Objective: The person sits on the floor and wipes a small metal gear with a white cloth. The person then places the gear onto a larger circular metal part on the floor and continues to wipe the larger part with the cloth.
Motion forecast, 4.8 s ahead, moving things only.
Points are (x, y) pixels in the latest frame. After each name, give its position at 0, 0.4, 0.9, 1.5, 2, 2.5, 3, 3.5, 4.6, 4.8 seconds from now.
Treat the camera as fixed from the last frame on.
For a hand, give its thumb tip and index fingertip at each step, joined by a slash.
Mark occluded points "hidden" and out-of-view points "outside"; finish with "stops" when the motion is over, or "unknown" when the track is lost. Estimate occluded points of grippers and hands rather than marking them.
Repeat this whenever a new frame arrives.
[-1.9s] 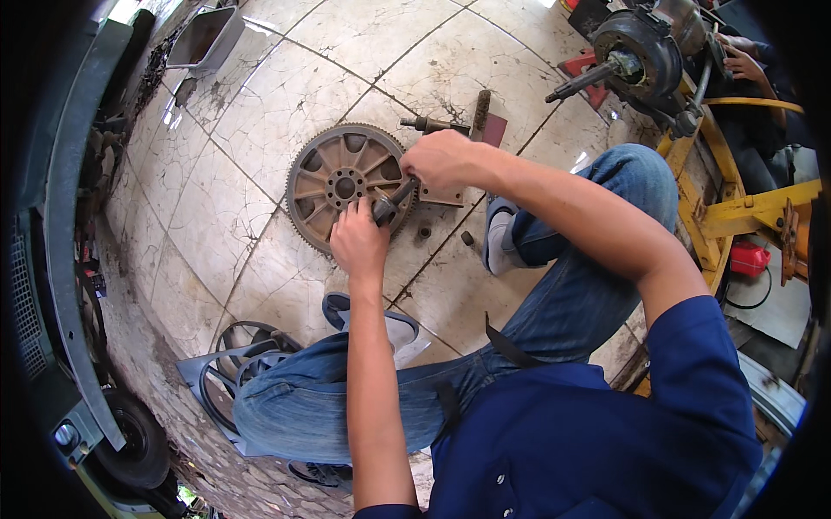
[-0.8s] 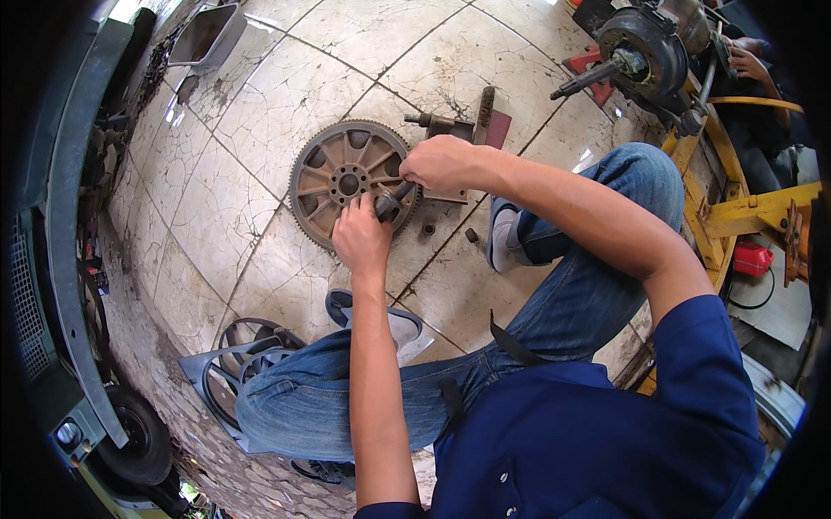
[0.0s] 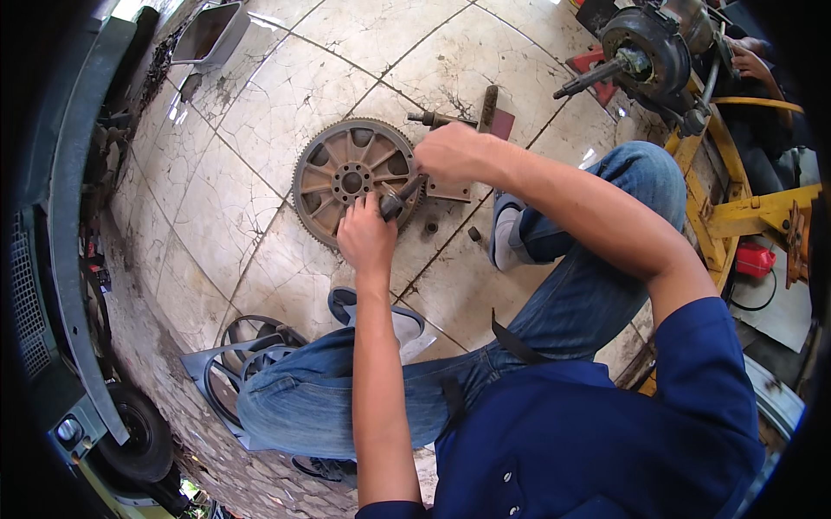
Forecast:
white cloth-like sheet: hidden (434, 131) (418, 160) (421, 159) (420, 159) (419, 155) (418, 157) (419, 158) (425, 155) (426, 152)
left hand: (383, 216)/(374, 198) (383, 217)/(373, 199) (385, 216)/(373, 199) (384, 215)/(373, 199) (383, 214)/(372, 198) (382, 212)/(370, 195) (375, 211)/(370, 193) (381, 212)/(372, 196) (382, 197)/(377, 185) (384, 201)/(378, 185)
right hand: (430, 169)/(436, 170) (434, 173)/(433, 171) (430, 189)/(425, 183) (418, 196)/(410, 183) (418, 195)/(406, 180) (415, 195)/(404, 180) (414, 196)/(401, 181) (417, 194)/(402, 182) (424, 186)/(402, 166) (424, 188)/(403, 167)

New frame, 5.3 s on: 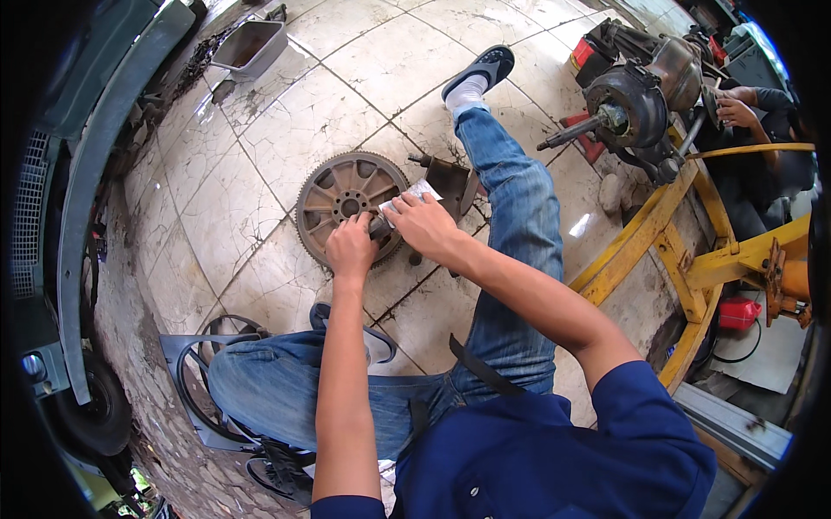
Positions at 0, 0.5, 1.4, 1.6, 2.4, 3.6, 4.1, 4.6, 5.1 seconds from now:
dark metal gear shaft: (379, 227) (380, 220) (385, 219) (381, 218) (382, 218) (385, 218) (380, 217) (378, 217) (387, 210)
left hand: (369, 241)/(367, 219) (371, 233)/(367, 214) (376, 231)/(370, 213) (374, 231)/(368, 210) (374, 229)/(368, 210) (378, 230)/(371, 212) (370, 230)/(366, 212) (367, 230)/(366, 211) (374, 225)/(372, 212)

